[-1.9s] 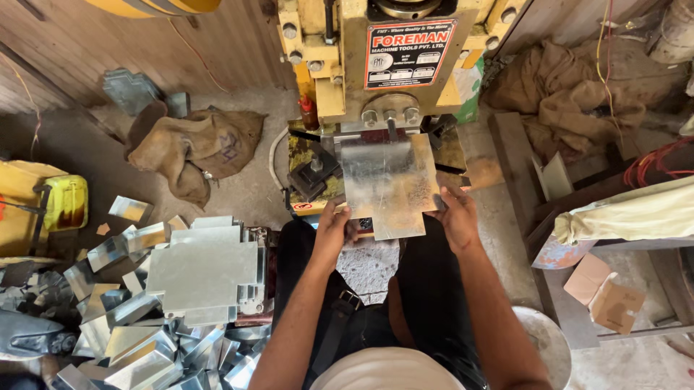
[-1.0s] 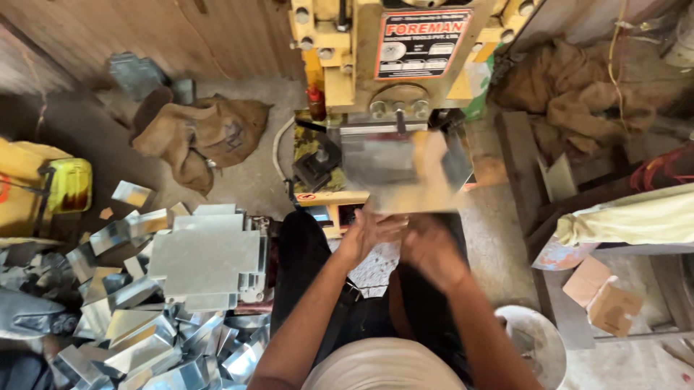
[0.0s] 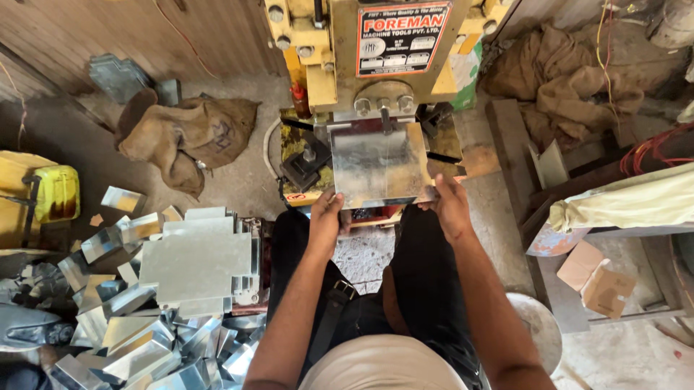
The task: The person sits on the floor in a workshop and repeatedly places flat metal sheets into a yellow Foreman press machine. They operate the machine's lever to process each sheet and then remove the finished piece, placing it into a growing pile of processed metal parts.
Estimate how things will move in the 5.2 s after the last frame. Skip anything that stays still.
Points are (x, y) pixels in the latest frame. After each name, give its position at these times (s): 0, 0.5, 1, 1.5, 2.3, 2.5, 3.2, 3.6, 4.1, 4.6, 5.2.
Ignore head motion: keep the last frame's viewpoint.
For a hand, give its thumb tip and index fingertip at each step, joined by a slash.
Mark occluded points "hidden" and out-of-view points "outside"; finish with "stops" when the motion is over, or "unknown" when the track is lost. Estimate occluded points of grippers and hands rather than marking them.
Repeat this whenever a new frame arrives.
notched metal sheet folded into a box (first): (380, 166) (393, 145) (382, 161) (378, 154) (386, 162) (396, 193) (379, 139) (382, 139) (386, 162) (327, 210) (244, 272)
left hand: (341, 192)/(347, 190) (312, 186)/(346, 185) (352, 192)/(352, 185) (354, 202)/(361, 196) (375, 183)/(384, 198) (340, 182)/(357, 190) (349, 171)/(334, 147) (352, 164)/(325, 156) (367, 202)/(339, 173) (326, 248)/(312, 230) (209, 304)/(202, 288)
right hand: (439, 175)/(425, 174) (464, 152)/(427, 156) (398, 192)/(396, 182) (390, 185)/(387, 188) (439, 172)/(410, 168) (441, 168)/(418, 159) (403, 164)/(424, 134) (402, 161)/(429, 134) (440, 166)/(437, 155) (370, 181)/(373, 169) (328, 232)/(321, 224)

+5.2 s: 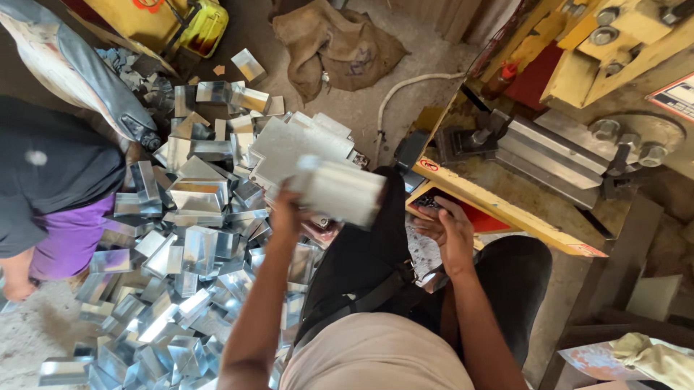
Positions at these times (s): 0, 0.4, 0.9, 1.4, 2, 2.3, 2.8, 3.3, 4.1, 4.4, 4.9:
notched metal sheet folded into a box (first): (338, 192) hidden hidden hidden hidden (241, 218) stops
notched metal sheet folded into a box (second): (295, 149) (295, 149) (304, 160) (289, 167) (414, 168) (523, 198) (530, 190) (556, 171) (514, 194) (516, 190) (547, 175)
left hand: (295, 197)/(293, 180) (279, 173)/(255, 160) (359, 164)/(359, 140) (256, 198)/(239, 203) (377, 174)/(369, 164) (471, 193)/(463, 185) (485, 181)/(486, 183) (465, 158)/(479, 184) (470, 193)/(468, 192) (469, 197)/(475, 195) (456, 167)/(474, 182)
right hand: (445, 212)/(437, 200) (450, 211)/(439, 205) (463, 214)/(453, 209) (441, 212)/(431, 208) (500, 250)/(497, 218) (557, 249)/(561, 227) (581, 234)/(574, 219) (632, 231)/(586, 209) (557, 244)/(575, 233) (547, 229)/(539, 239) (613, 231)/(573, 216)

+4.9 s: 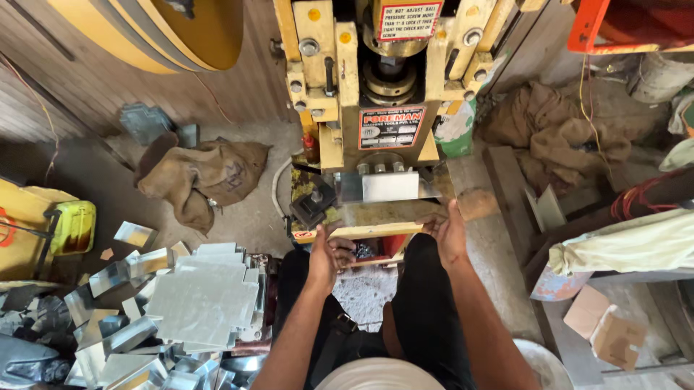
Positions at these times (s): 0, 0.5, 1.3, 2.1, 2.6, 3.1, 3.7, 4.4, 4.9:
notched metal sheet folded into a box (second): (388, 186) (390, 204) (382, 198) (384, 226) (381, 186) (378, 178) (375, 223) (102, 347) (205, 233)
left hand: (317, 227)/(342, 226) (357, 233)/(370, 232) (374, 259)/(380, 261) (333, 214)/(355, 221) (352, 211)/(342, 189) (354, 201)/(326, 181) (336, 277)/(330, 272) (224, 307)/(197, 303) (200, 324)/(183, 341)
right hand: (453, 199)/(427, 203) (405, 232)/(409, 213) (393, 231)/(388, 232) (432, 207)/(409, 193) (402, 206)/(423, 181) (399, 199)/(427, 172) (425, 222)/(430, 208) (329, 284)/(321, 284) (337, 284)/(330, 283)

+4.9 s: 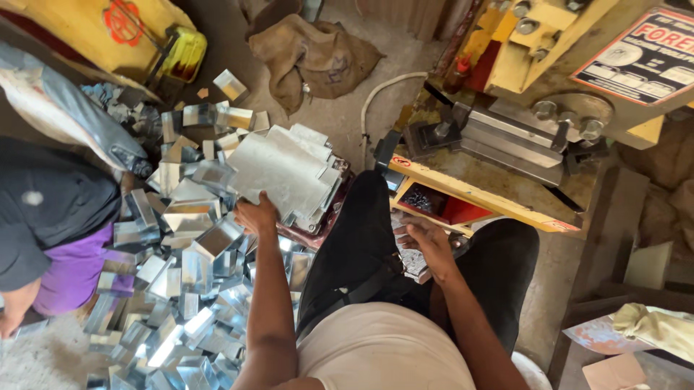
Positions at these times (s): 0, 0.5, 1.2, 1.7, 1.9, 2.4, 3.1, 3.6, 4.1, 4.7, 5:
notched metal sheet folded into a box (third): (278, 173) (276, 168) (261, 184) (404, 180) (482, 208) (495, 187) (506, 174) (502, 196) (492, 184) (498, 174) (496, 167)
left hand: (265, 195)/(246, 200) (245, 181)/(233, 181) (237, 196)/(234, 203) (357, 179)/(350, 160) (435, 191)/(435, 174) (445, 186)/(449, 192) (443, 158)/(467, 184) (469, 196)/(468, 182) (450, 195)/(450, 185) (429, 161)/(441, 187) (436, 160)/(451, 189)
right hand: (411, 227)/(402, 222) (436, 238)/(426, 232) (436, 234)/(427, 229) (479, 252)/(466, 224) (508, 247)/(509, 223) (527, 220)/(539, 205) (567, 188)/(552, 183) (513, 278)/(492, 275) (528, 219)/(543, 207) (579, 215)/(527, 208) (556, 184)/(537, 180)

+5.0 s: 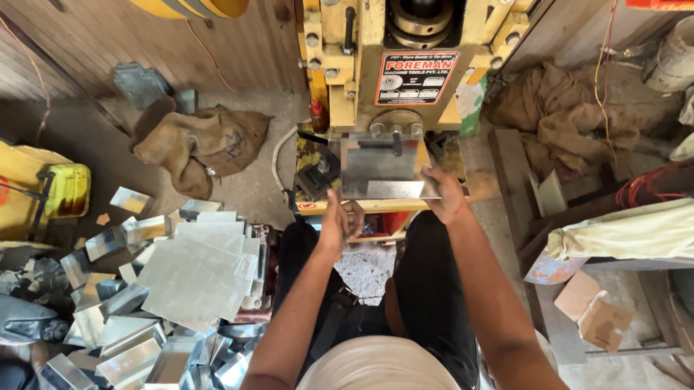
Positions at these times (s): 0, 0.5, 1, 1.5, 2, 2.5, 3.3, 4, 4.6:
notched metal sheet folded into a box (third): (385, 170) (385, 180) (388, 171) (389, 159) (394, 206) (384, 153) (397, 161) (359, 201) outside
notched metal sheet folded into a box (fourth): (195, 276) (195, 276) (195, 276) (195, 276) (195, 276) (195, 276) (195, 276) (182, 281) (190, 269)
left hand: (330, 190)/(358, 206) (358, 197)/(358, 186) (368, 232)/(379, 230) (389, 173)/(395, 180) (333, 187)/(366, 195) (350, 182)/(345, 168) (372, 186)/(347, 156) (201, 310)/(181, 318) (186, 301)/(192, 303)
right hand: (435, 164)/(422, 166) (397, 208)/(389, 212) (400, 204)/(397, 206) (434, 202)/(407, 207) (439, 184)/(419, 176) (407, 180)/(428, 152) (411, 173)/(425, 156) (402, 211)/(405, 196) (311, 250)/(304, 246)

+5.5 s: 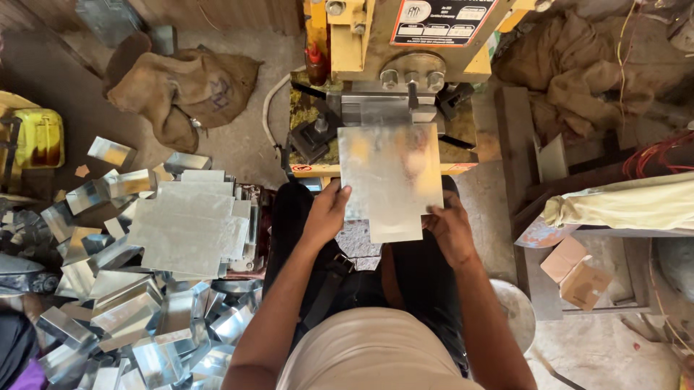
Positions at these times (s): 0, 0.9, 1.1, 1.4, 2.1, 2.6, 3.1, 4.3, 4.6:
notched metal sheet folded into a box (fourth): (390, 173) (400, 129) (388, 147) (408, 155) (378, 152) (382, 148) (382, 142) (387, 127) (390, 126)
left hand: (348, 192)/(351, 188) (322, 163)/(346, 164) (321, 162)/(341, 153) (350, 187)/(378, 172) (340, 186)/(343, 179) (319, 168)/(330, 172) (326, 153)/(363, 183) (379, 161)/(379, 171) (389, 147)/(397, 164)
right hand: (434, 206)/(430, 196) (476, 157)/(445, 150) (448, 135)/(425, 136) (396, 236)/(380, 219) (423, 184)/(427, 163) (453, 157)/(429, 162) (434, 143)/(428, 142) (416, 167)/(400, 169) (455, 163)/(427, 163)

